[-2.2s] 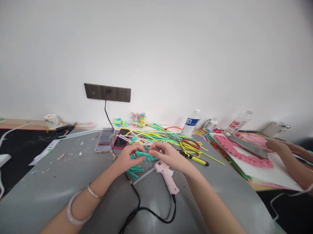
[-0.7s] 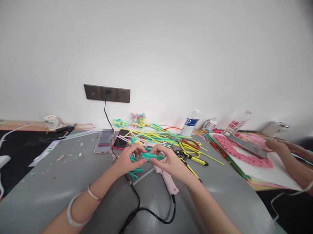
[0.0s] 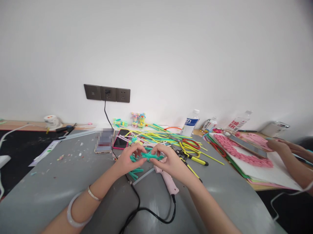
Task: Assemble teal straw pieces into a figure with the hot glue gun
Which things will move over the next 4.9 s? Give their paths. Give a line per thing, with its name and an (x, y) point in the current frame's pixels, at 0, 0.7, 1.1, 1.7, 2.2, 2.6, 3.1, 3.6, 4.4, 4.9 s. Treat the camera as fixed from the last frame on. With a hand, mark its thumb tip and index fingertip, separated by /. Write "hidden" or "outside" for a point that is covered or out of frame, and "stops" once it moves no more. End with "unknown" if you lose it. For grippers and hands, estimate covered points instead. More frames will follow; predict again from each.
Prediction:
joined teal straw pieces: (149, 156) (149, 156) (151, 155) (151, 155) (150, 153) (149, 149) (149, 148) (149, 149) (148, 149) (147, 153)
left hand: (145, 158)/(145, 154) (144, 157)/(144, 155) (144, 157)/(144, 155) (143, 157)/(145, 157) (141, 155)/(147, 159) (141, 151)/(145, 155) (141, 150)/(145, 153) (142, 151)/(145, 154) (141, 151)/(142, 151) (139, 154)/(141, 154)
right hand: (151, 158)/(153, 158) (151, 158)/(153, 157) (151, 157)/(154, 156) (163, 147)/(165, 151) (174, 143)/(173, 145) (175, 132)/(173, 140) (187, 131)/(184, 138) (188, 131)/(185, 141) (170, 134)/(168, 131) (151, 154)/(151, 153)

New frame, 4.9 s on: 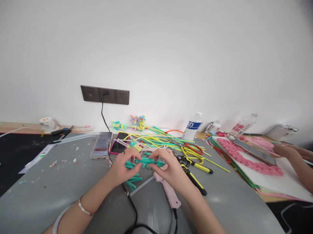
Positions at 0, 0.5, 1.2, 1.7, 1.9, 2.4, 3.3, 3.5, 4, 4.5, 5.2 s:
left hand: (138, 162)/(139, 162) (140, 164)/(141, 163) (141, 167)/(142, 166) (141, 165)/(143, 162) (141, 165)/(143, 163) (142, 165)/(143, 165) (141, 166)/(142, 168) (141, 166)/(142, 169) (142, 165)/(144, 163) (133, 151)/(127, 160) (139, 157)/(144, 156)
right hand: (150, 163)/(150, 161) (152, 163)/(153, 160) (151, 166)/(149, 164) (154, 166)/(155, 166) (154, 166)/(154, 165) (152, 167)/(150, 167) (153, 168)/(151, 170) (153, 168)/(151, 170) (155, 167)/(154, 168) (157, 166)/(156, 167) (156, 165)/(156, 165)

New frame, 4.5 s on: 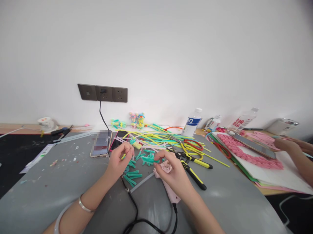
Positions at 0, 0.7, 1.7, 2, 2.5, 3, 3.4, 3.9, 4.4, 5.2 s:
pink hot glue gun: (167, 185) (167, 185) (167, 185) (167, 185) (168, 179) (207, 183) (190, 181) (170, 174) (166, 174) (166, 174)
joined teal straw pieces: (150, 160) (149, 160) (147, 160) (145, 152) (143, 149) (143, 149) (145, 152) stops
left hand: (132, 149)/(126, 157) (138, 154)/(143, 153) (142, 161)/(143, 159) (139, 154)/(140, 152) (138, 151)/(138, 150) (138, 151)/(137, 150) (139, 153)/(139, 152) (141, 157)/(141, 156) stops
right hand: (157, 163)/(155, 163) (155, 162)/(155, 162) (152, 163)/(150, 160) (163, 164)/(168, 167) (166, 185)/(172, 182) (196, 183)/(194, 181) (188, 175)/(172, 181) (167, 174)/(158, 179) (164, 174)/(158, 184) (164, 173)/(157, 184)

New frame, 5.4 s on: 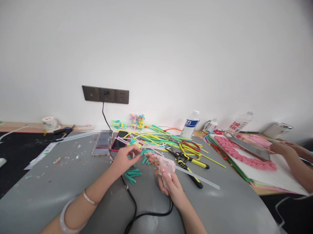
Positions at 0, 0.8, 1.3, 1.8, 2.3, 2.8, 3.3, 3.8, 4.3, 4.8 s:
pink hot glue gun: (165, 168) (168, 167) (169, 166) (167, 168) (169, 167) (172, 166) (167, 169) (167, 169) (170, 167) (174, 175)
joined teal straw pieces: (145, 153) (144, 151) (144, 150) (144, 152) (144, 150) (144, 150) (145, 153) (145, 153) (144, 151) (141, 147)
left hand: (140, 154)/(140, 154) (138, 152)/(139, 152) (137, 152)/(137, 151) (138, 152)/(139, 153) (137, 152)/(137, 151) (137, 151)/(137, 151) (139, 154)/(139, 154) (138, 154)/(139, 154) (137, 152)/(138, 153) (135, 148)/(135, 148)
right hand: (163, 171)/(156, 180) (164, 169)/(157, 175) (166, 169)/(158, 175) (164, 171)/(156, 179) (165, 170)/(157, 177) (168, 168)/(158, 168) (164, 173)/(155, 178) (164, 171)/(155, 175) (166, 169)/(158, 179) (172, 179)/(170, 172)

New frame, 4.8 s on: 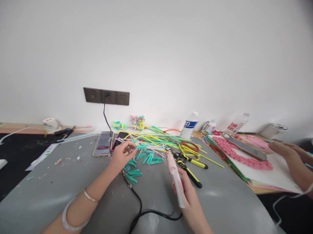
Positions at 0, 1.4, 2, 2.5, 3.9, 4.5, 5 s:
pink hot glue gun: (174, 174) (167, 179) stops
short teal straw piece: hidden hidden (163, 142) (167, 138) (155, 144) (154, 145) (144, 146)
right hand: (172, 178)/(170, 172) (150, 152)/(149, 152) (161, 143)/(166, 142) (165, 141)/(167, 139) (151, 147)/(155, 143) (155, 145)/(157, 146) (146, 145)/(149, 149)

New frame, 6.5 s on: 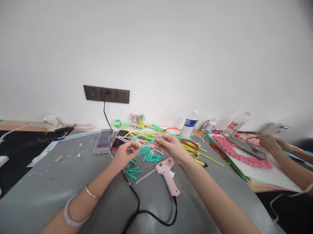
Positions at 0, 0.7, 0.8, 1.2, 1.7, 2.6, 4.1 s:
short teal straw piece: (154, 139) (154, 145) (153, 146) (154, 147) (155, 145) (156, 148) (154, 149)
right hand: (155, 139)/(155, 140) (155, 147)/(154, 145) (154, 149)/(154, 147) (154, 150)/(155, 145) (154, 150)/(158, 146) (157, 150)/(160, 146) (155, 146)/(157, 154)

